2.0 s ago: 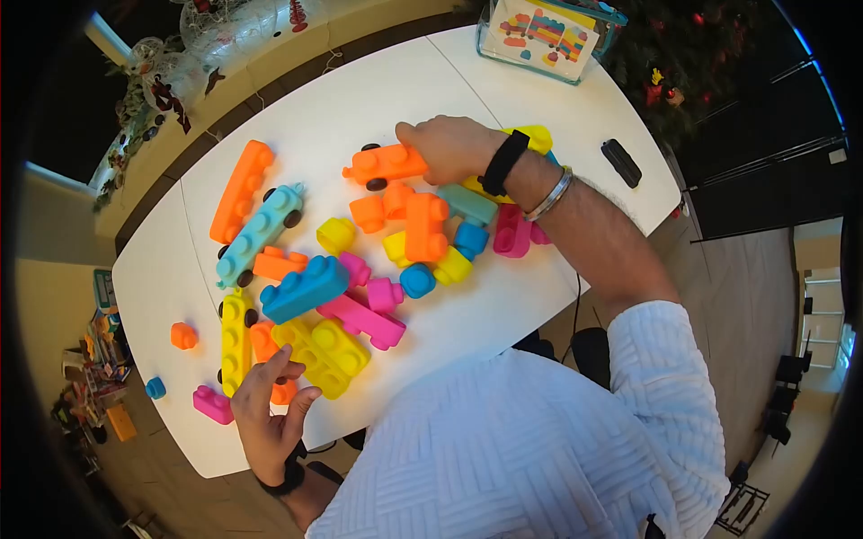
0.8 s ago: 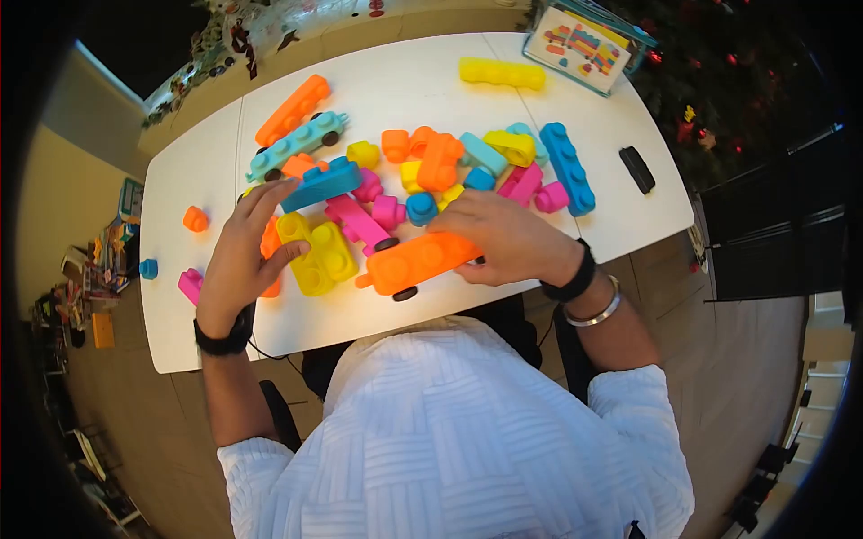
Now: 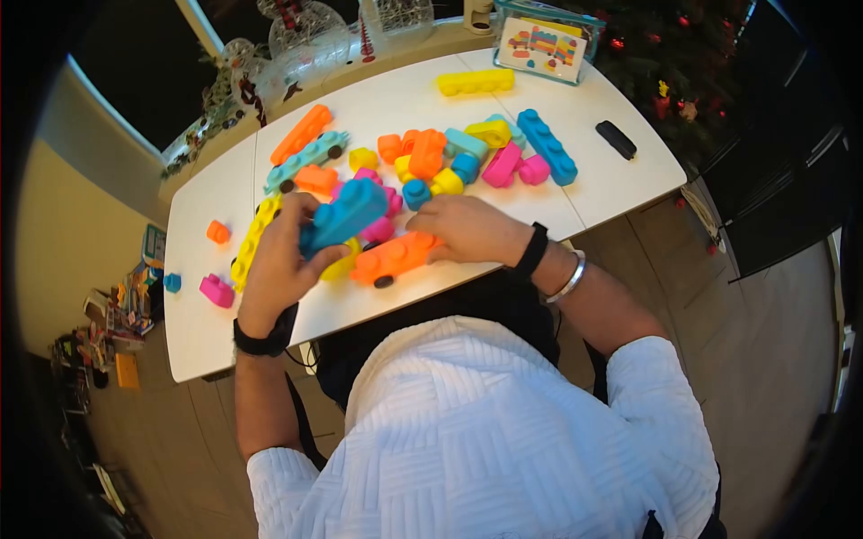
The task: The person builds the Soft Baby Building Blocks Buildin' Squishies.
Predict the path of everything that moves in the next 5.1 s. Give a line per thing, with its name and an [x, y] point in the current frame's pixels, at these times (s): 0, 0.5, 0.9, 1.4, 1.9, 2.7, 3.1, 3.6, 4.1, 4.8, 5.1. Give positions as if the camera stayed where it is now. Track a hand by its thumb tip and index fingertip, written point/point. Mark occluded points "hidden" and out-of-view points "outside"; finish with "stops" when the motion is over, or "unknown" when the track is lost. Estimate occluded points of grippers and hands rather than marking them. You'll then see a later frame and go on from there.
orange wheeled base: [396, 257] [433, 249] [423, 262] [419, 266] [431, 256] [417, 268] [413, 270] [406, 274] stops
blue three-stud block: [343, 218] [404, 242] [409, 247] [405, 251] [404, 253] [403, 254] [398, 255] [396, 262] stops
small yellow block: [448, 183] [448, 183] [448, 183] [448, 183] [445, 192] [442, 236] stops
orange two-stud block: [426, 154] [426, 154] [426, 154] [426, 154] [426, 154] [426, 154] [426, 154] [427, 157] [357, 237] [365, 253] [365, 259]
left hand: [343, 247]/[316, 208] [392, 271]/[386, 224] [399, 272]/[398, 223] [392, 274]/[389, 224] [389, 279]/[391, 231] [376, 284]/[382, 233] [379, 288]/[372, 232] [293, 235]/[276, 203] [350, 263]/[333, 211] [357, 277]/[353, 232] [358, 283]/[355, 239]
right hand: [434, 258]/[411, 227] [446, 242]/[410, 210] [435, 253]/[403, 219] [426, 261]/[402, 223] [455, 198]/[436, 177] [445, 248]/[427, 223] [446, 171]/[424, 154] [443, 170]/[417, 150] [364, 257]/[344, 213] [391, 260]/[377, 228] [389, 269]/[378, 235]

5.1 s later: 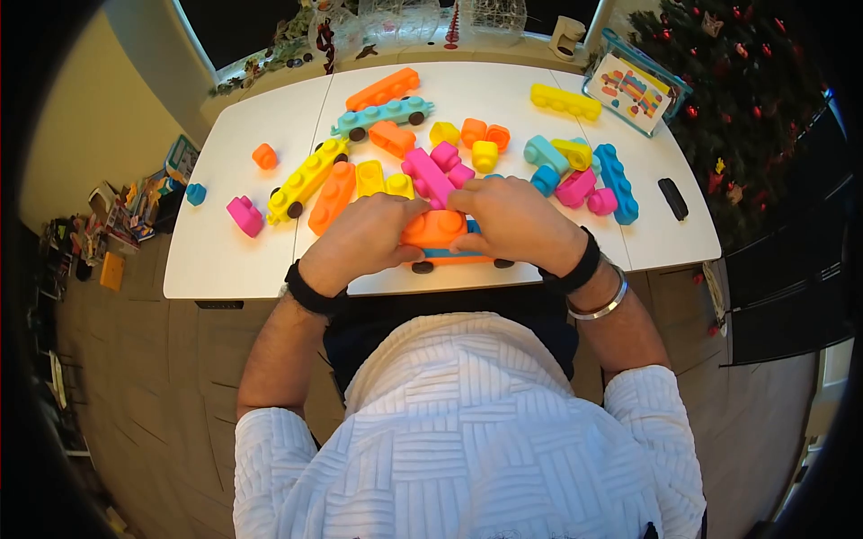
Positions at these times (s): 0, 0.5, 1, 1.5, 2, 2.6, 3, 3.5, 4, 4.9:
blue three-stud block: [444, 252] [444, 252] [444, 252] [444, 252] [441, 255] [440, 253] [449, 266] [460, 263] [450, 262] [439, 263]
orange two-stud block: [391, 139] [393, 138] [392, 98] [481, 149] [481, 227] [485, 228] [504, 231] [505, 231] [496, 229] hidden
small yellow block: [484, 156] [484, 156] [484, 156] [484, 156] [484, 156] [484, 156] [484, 156] [484, 156] [493, 131] [483, 218]
left hand: [415, 252]/[426, 206] [390, 140]/[404, 115] [387, 97]/[411, 83] [459, 199]/[459, 142] [438, 235]/[429, 209] [437, 233]/[429, 208] [436, 238]/[427, 212] [446, 238]/[434, 214] [430, 239]/[421, 214] [433, 241]/[419, 217]
right hand: [458, 247]/[457, 210] [507, 182]/[512, 147] [524, 166]/[525, 132] [495, 177]/[490, 107] [496, 251]/[490, 203] [493, 271]/[482, 202] [527, 183]/[522, 148] [491, 157]/[472, 149] [492, 146]/[477, 116] [495, 234]/[476, 197]

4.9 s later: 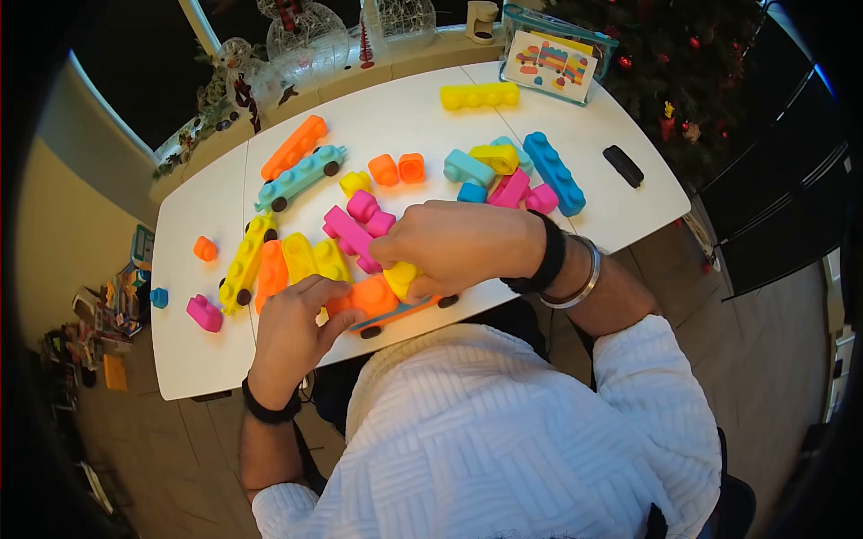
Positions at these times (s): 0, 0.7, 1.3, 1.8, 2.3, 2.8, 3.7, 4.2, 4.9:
orange two-stud block: [363, 299] [349, 307] [349, 306] [349, 306] [347, 306] [349, 305] [346, 308] hidden hidden
orange two-stud block: hidden [430, 273] [425, 274] [422, 280] [418, 292] [420, 293] [414, 295] stops
small yellow block: [401, 279] [392, 281] [390, 278] [391, 277] [392, 276] [394, 277] [387, 279] stops
small blue block: [419, 226] [419, 226] [420, 226] [436, 255] [425, 261] stops
yellow two-stud block: [330, 260] [330, 260] [330, 260] [330, 260] [330, 260] [330, 260] [281, 262] [342, 293] [341, 290]
left hand: [361, 313]/[343, 292] [346, 319]/[330, 299] [348, 320]/[327, 297] [345, 319]/[324, 296] [340, 323]/[324, 297] [319, 288]/[321, 248] [294, 288]/[266, 241] [364, 311]/[338, 268] [361, 314]/[326, 274]
right hand: [418, 290]/[389, 259] [483, 146]/[492, 121] [434, 239]/[408, 215] [453, 271]/[419, 244] [443, 274]/[410, 240] [474, 145]/[478, 116] [433, 284]/[403, 251] [433, 290]/[410, 255] [428, 286]/[404, 251]

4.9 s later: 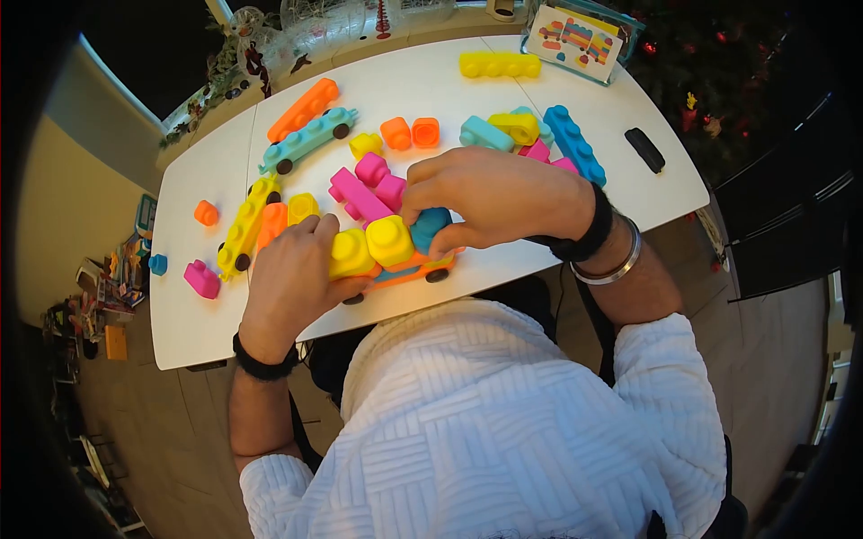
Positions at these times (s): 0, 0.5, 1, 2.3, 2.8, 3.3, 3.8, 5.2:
blue three-stud block: [387, 275] [381, 278] [371, 282] [371, 282] [371, 282] [370, 284] [375, 281] [374, 275]
orange two-stud block: [415, 261] [416, 261] [403, 265] [403, 265] [403, 265] [400, 264] [408, 259] [399, 253]
small yellow block: [388, 241] [381, 243] [385, 253] [385, 253] [385, 253] [386, 259] [386, 258] [387, 244]
small blue block: [430, 229] [423, 230] [422, 239] [422, 239] [420, 243] [419, 247] [426, 244] hidden
long yellow four-stud block: [500, 65] [494, 64] [489, 76] [352, 234] [355, 241] [367, 238] [370, 235] [355, 253]
light teal two-stud block: [534, 123] [534, 123] [534, 123] [534, 123] [534, 123] [534, 123] [527, 117] [337, 212]
left hand: [363, 282]/[328, 237] [361, 309]/[332, 219] [266, 224]/[241, 182] [319, 268]/[313, 210] [335, 285]/[324, 212] [332, 283]/[328, 213] [331, 283]/[328, 215] [341, 275]/[315, 201]
right hand: [438, 253]/[413, 214] [509, 75]/[504, 55] [510, 83]/[493, 58] [424, 269]/[357, 195] [427, 243]/[361, 187] [434, 269]/[381, 189] [550, 131]/[538, 119] [394, 217]/[342, 187]

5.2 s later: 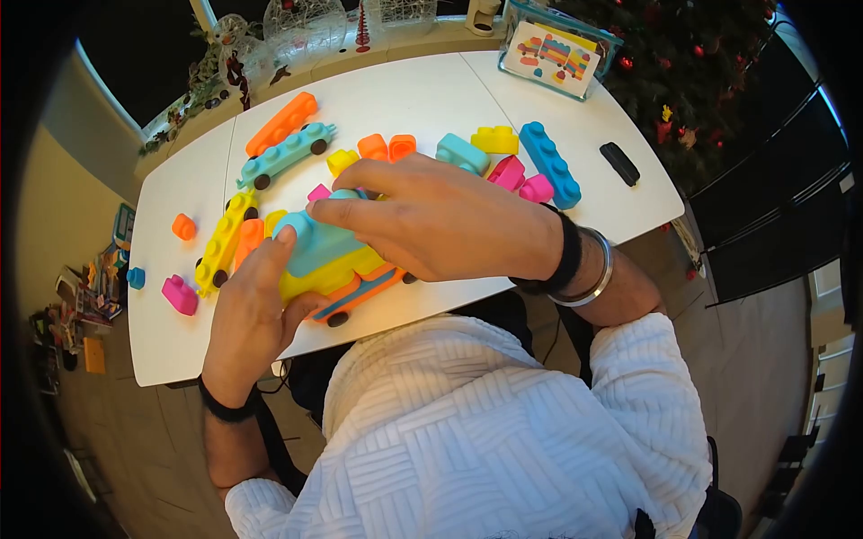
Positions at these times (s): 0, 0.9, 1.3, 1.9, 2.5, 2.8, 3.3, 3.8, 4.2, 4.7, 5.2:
orange wheeled base: [367, 294] [360, 300] [377, 298] [377, 299] [381, 297] [381, 297] [372, 302] [372, 301] [379, 293] [538, 89] [518, 122]
blue three-stud block: [355, 294] [347, 300] [362, 297] [364, 296] [368, 295] [368, 295] [361, 299] [362, 297] [363, 292] [528, 72] [513, 109]
orange two-stud block: [338, 292] [324, 301] [340, 297] [343, 296] [349, 294] [349, 294] [345, 296] [344, 295] [334, 296] [525, 55] [509, 92]
orange two-stud block: [379, 272] [374, 277] [394, 278] [396, 277] [396, 280] [396, 280] [393, 281] [392, 277] [399, 264] [576, 84] [552, 113]
small yellow block: [368, 264] [355, 277] [376, 275] [379, 272] [383, 274] [382, 274] [375, 277] [374, 273] [373, 263] [569, 62] [545, 94]
small blue block: hidden [391, 258] [416, 262] [417, 262] [416, 264] [416, 264] [415, 265] [413, 259] [418, 241] [598, 79] [570, 105]
yellow two-stud block: hidden [316, 293] [338, 288] [341, 286] hidden hidden hidden hidden hidden [527, 36] [512, 76]
long yellow four-stud block: [337, 274] [347, 265] [369, 257] [359, 273] [364, 272] [362, 272] [359, 274] [357, 270] [345, 264] [557, 40] [536, 74]
light teal two-stud block: [320, 233] [307, 250] [331, 244] [338, 242] [338, 241] [338, 240] [333, 246] [327, 244] [301, 232] [566, 15] [543, 55]
small pink block: [537, 189] [533, 192] [472, 191] [412, 219] [410, 218] [410, 219] [404, 220] [394, 215] [382, 190] [615, 43] [583, 74]
left hand: [323, 295]/[298, 223] [302, 307]/[277, 240] [318, 294]/[306, 232] [324, 292]/[307, 224] [328, 296]/[314, 224] [332, 299]/[317, 222] [330, 309]/[307, 223] [334, 311]/[303, 220] [323, 297]/[241, 186] [305, 290]/[253, 203] [331, 313]/[307, 225]
right hand: [376, 238]/[325, 208] [533, 197]/[527, 174] [473, 214]/[455, 152] [417, 255]/[398, 192] [415, 262]/[395, 185] [414, 271]/[398, 179] [420, 294]/[392, 241] [417, 286]/[386, 234] [421, 271]/[380, 221] [570, 97]/[571, 76] [550, 131]/[549, 109]

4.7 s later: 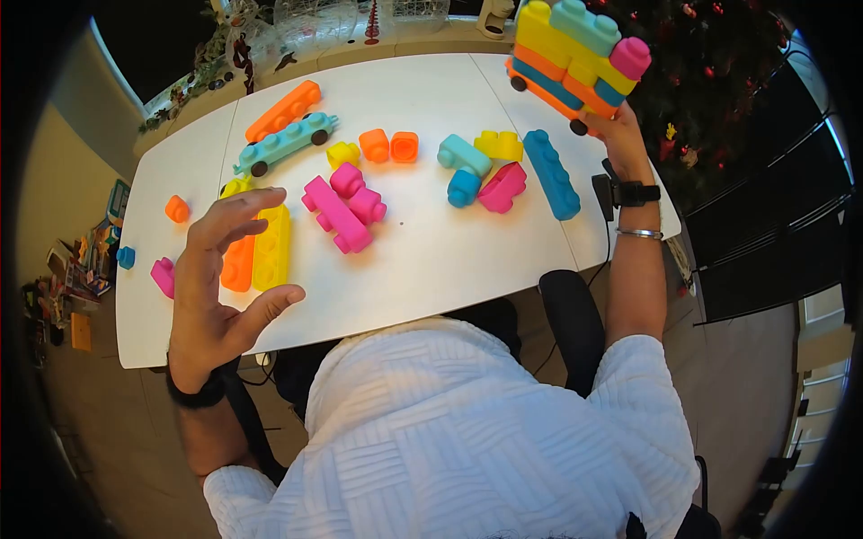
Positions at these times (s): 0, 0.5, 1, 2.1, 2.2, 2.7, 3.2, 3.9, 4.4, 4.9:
orange wheeled base: [547, 97] [524, 129] [489, 110] stops
blue three-stud block: [539, 80] [520, 115] [487, 96] stops
orange two-stud block: [538, 62] [517, 98] [479, 78] stops
orange two-stud block: [587, 96] [558, 122] [520, 102] stops
small yellow block: [581, 73] [553, 102] [514, 82] stops
small blue block: [610, 93] [577, 116] [536, 95] stops
yellow two-stud block: [542, 43] [521, 82] [483, 62] stops
long yellow four-stud block: [572, 50] [546, 82] [507, 63] stops
light teal two-stud block: [584, 26] [555, 63] [514, 44] stops
small pink block: [630, 58] [594, 86] [551, 62] stops
light teal wheeled base: [286, 143] [286, 143] [286, 143] [305, 102] [334, 114] [412, 278] [418, 245] [411, 253] stops
long orange four-stud block: [283, 112] [283, 112] [283, 112] [283, 112] [283, 112] [283, 112] [283, 112] [289, 112] [300, 97] [370, 250]
left hand: [298, 286]/[250, 191] [324, 311]/[305, 218] [307, 303]/[297, 226] [274, 150]/[263, 118] [292, 170]/[281, 127] [355, 321]/[355, 271] [351, 285]/[345, 241] [272, 149]/[282, 107] [283, 132]/[273, 100] [344, 277]/[345, 229]
right hand: [579, 108]/[582, 87] [555, 140]/[555, 118] [527, 124]/[534, 105] [492, 249]/[481, 196] [486, 258]/[472, 207] [571, 384]/[597, 377] [536, 360]/[572, 354] [475, 309]/[514, 313] [458, 271]/[484, 260] [431, 263]/[406, 218]

